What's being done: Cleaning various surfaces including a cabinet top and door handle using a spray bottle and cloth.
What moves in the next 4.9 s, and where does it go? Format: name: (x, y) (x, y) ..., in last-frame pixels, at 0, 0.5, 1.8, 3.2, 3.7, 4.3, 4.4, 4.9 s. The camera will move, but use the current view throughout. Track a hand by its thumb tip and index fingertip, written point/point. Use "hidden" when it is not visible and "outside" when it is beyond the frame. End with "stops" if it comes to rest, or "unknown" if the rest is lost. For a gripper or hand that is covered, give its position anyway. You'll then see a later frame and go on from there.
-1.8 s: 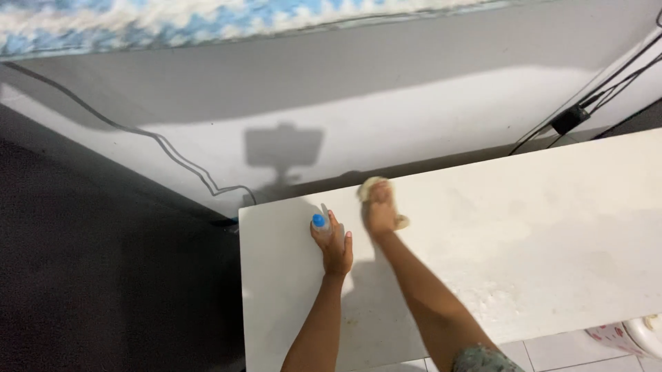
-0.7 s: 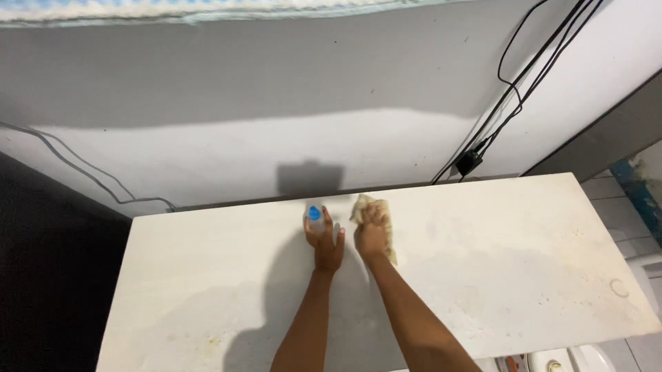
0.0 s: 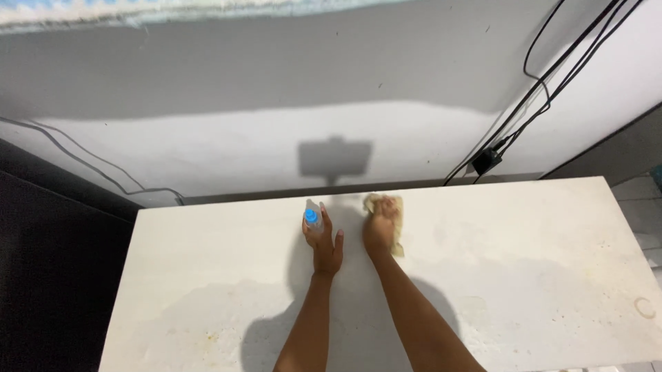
clear spray bottle with blue cap: (313, 224) (314, 224) (249, 236) (247, 238) (247, 237) (252, 239) (251, 236) (264, 255)
beige cleaning cloth: (386, 220) (399, 241) (317, 247) (309, 250) (288, 224) (312, 215) (302, 223) (336, 254)
left hand: (340, 231)/(324, 207) (341, 232)/(326, 209) (276, 248)/(263, 225) (272, 248)/(258, 224) (273, 248)/(261, 225) (276, 250)/(263, 226) (277, 249)/(263, 225) (290, 269)/(274, 244)
right hand: (372, 216)/(378, 197) (397, 245)/(396, 229) (305, 258)/(300, 236) (306, 254)/(305, 235) (281, 245)/(276, 215) (303, 227)/(306, 197) (289, 240)/(292, 207) (330, 267)/(333, 237)

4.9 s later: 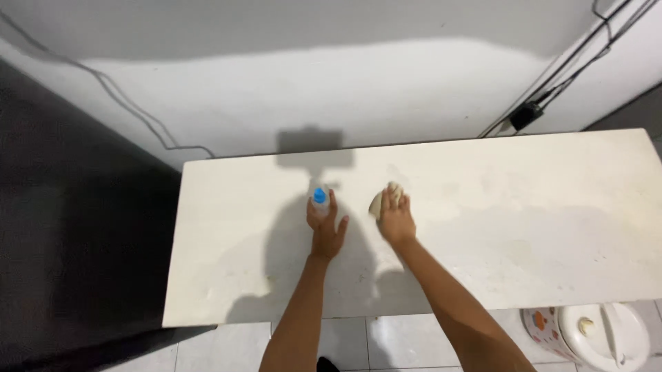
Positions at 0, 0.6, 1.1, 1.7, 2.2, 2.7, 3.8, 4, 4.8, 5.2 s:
clear spray bottle with blue cap: (321, 204) (321, 218) (327, 222) (299, 256) (290, 265) (249, 295) (185, 305) (198, 301) (296, 260) (304, 238)
beige cleaning cloth: (388, 203) (397, 255) (374, 236) (385, 253) (374, 296) (310, 315) (266, 326) (268, 327) (367, 305) (383, 303)
left hand: (347, 216)/(331, 192) (348, 226)/(333, 203) (352, 234)/(338, 210) (323, 267)/(313, 240) (315, 276)/(302, 252) (283, 296)/(262, 274) (215, 311)/(197, 287) (224, 313)/(210, 288) (325, 277)/(310, 249) (332, 249)/(317, 225)
right hand: (382, 216)/(384, 186) (389, 271)/(376, 247) (365, 245)/(361, 217) (372, 257)/(378, 229) (380, 313)/(368, 287) (302, 318)/(298, 293) (232, 335)/(231, 300) (225, 323)/(228, 292) (352, 250)/(392, 223) (381, 266)/(387, 245)

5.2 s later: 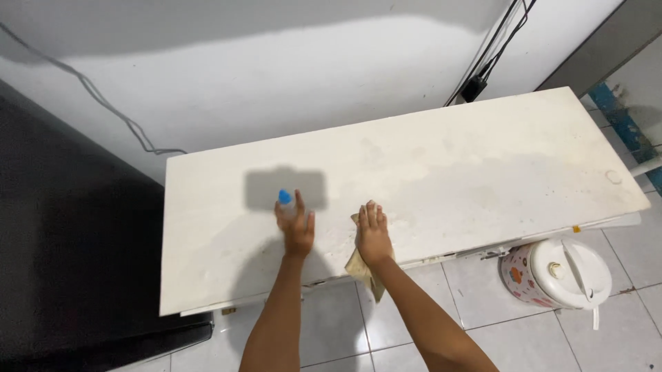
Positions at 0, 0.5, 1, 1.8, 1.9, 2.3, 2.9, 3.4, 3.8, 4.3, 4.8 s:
clear spray bottle with blue cap: (288, 206) (285, 204) (287, 204) (291, 209) (293, 208) (294, 210) (299, 190) (295, 190) (294, 191) (293, 194) (292, 188)
beige cleaning cloth: (365, 258) (356, 219) (352, 210) (335, 201) (337, 215) (340, 215) (372, 196) (324, 205) (348, 197) (340, 208) (334, 185)
left hand: (315, 213)/(298, 191) (312, 212)/(297, 191) (315, 213)/(298, 193) (316, 219)/(301, 197) (311, 217)/(301, 197) (304, 217)/(307, 211) (310, 202)/(299, 189) (309, 190)/(294, 180) (307, 192)/(288, 184) (307, 194)/(291, 188) (305, 189)/(294, 184)
right hand: (360, 225)/(363, 206) (333, 203)/(344, 176) (353, 193)/(351, 170) (342, 209)/(329, 188) (328, 213)/(317, 194) (340, 225)/(328, 210) (371, 194)/(363, 176) (328, 210)/(319, 192) (352, 183)/(350, 166) (351, 185)/(344, 190) (328, 171)/(346, 147)

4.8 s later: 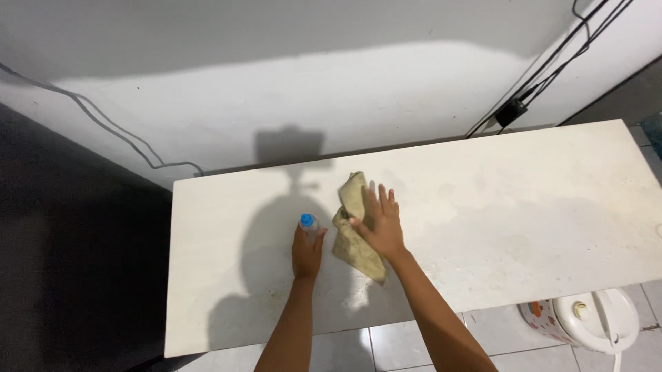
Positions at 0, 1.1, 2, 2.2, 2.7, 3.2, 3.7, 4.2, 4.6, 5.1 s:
clear spray bottle with blue cap: (309, 226) (305, 207) (300, 206) (297, 207) (308, 209) (300, 212) (317, 201) (325, 175) (330, 165) (330, 180)
beige cleaning cloth: (356, 229) (344, 207) (334, 187) (322, 206) (355, 211) (333, 234) (340, 231) (361, 236) (338, 212) (343, 218)
left hand: (324, 230)/(312, 221) (311, 210)/(291, 200) (310, 209)/(290, 199) (308, 211)/(289, 200) (308, 214)/(286, 202) (317, 219)/(291, 204) (328, 233)/(331, 215) (339, 223)/(338, 216) (329, 171)/(324, 155) (336, 195)/(321, 177)
right hand: (350, 215)/(371, 186) (344, 190)/(341, 173) (332, 180)/(323, 172) (324, 214)/(310, 211) (351, 208)/(351, 197) (328, 246)/(317, 228) (354, 249)/(355, 235) (375, 226)/(369, 218) (352, 195)/(354, 194) (343, 195)/(346, 187)

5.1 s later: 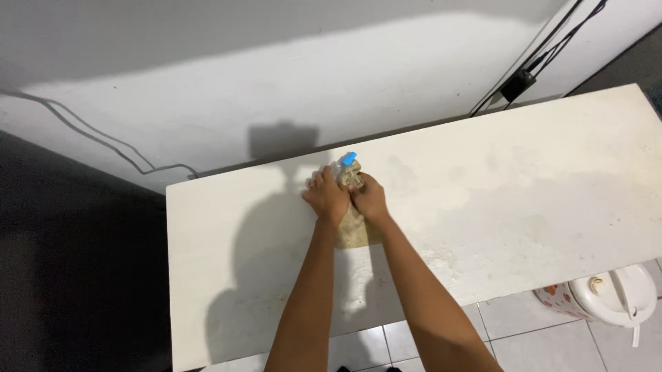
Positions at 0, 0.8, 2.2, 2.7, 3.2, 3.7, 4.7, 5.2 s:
clear spray bottle with blue cap: (335, 169) (319, 180) stops
beige cleaning cloth: (354, 209) (386, 204) (384, 208) (384, 196) (381, 235) (318, 300) (259, 294) (291, 277)
left hand: (344, 185)/(327, 167) (378, 213)/(362, 196) (380, 200)/(367, 183) (376, 189)/(369, 174) (375, 241)/(371, 225) (305, 282)/(293, 271) (235, 290)/(221, 273) (287, 274)/(282, 267)
right hand: (351, 184)/(354, 175) (389, 182)/(386, 190) (379, 192)/(387, 171) (384, 184)/(383, 170) (381, 238)/(381, 221) (302, 285)/(312, 272) (227, 293)/(225, 270) (295, 275)/(295, 269)

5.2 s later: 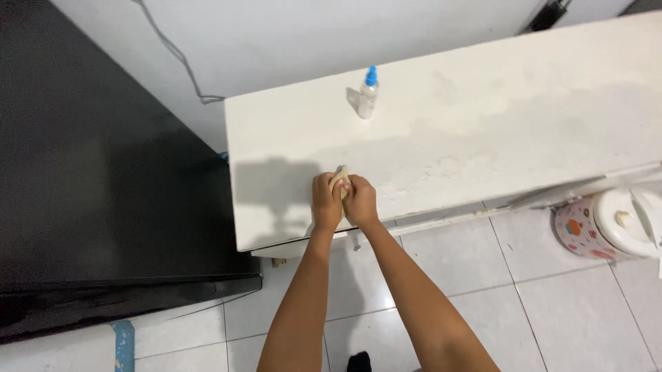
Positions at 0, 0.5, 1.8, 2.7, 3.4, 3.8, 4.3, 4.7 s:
beige cleaning cloth: (342, 185) (391, 174) (501, 102) (473, 74) (464, 87) (448, 84) (457, 82) (451, 94)
left hand: (340, 181)/(334, 176) (386, 167)/(384, 168) (486, 95)/(482, 93) (436, 84)/(424, 69) (429, 84)/(419, 68) (426, 91)/(415, 74) (426, 90)/(415, 73) (423, 102)/(418, 84)
right hand: (346, 183)/(345, 179) (396, 172)/(396, 170) (519, 91)/(517, 86) (441, 76)/(445, 49) (438, 94)/(439, 69) (425, 92)/(416, 74) (441, 81)/(439, 58) (437, 102)/(425, 85)

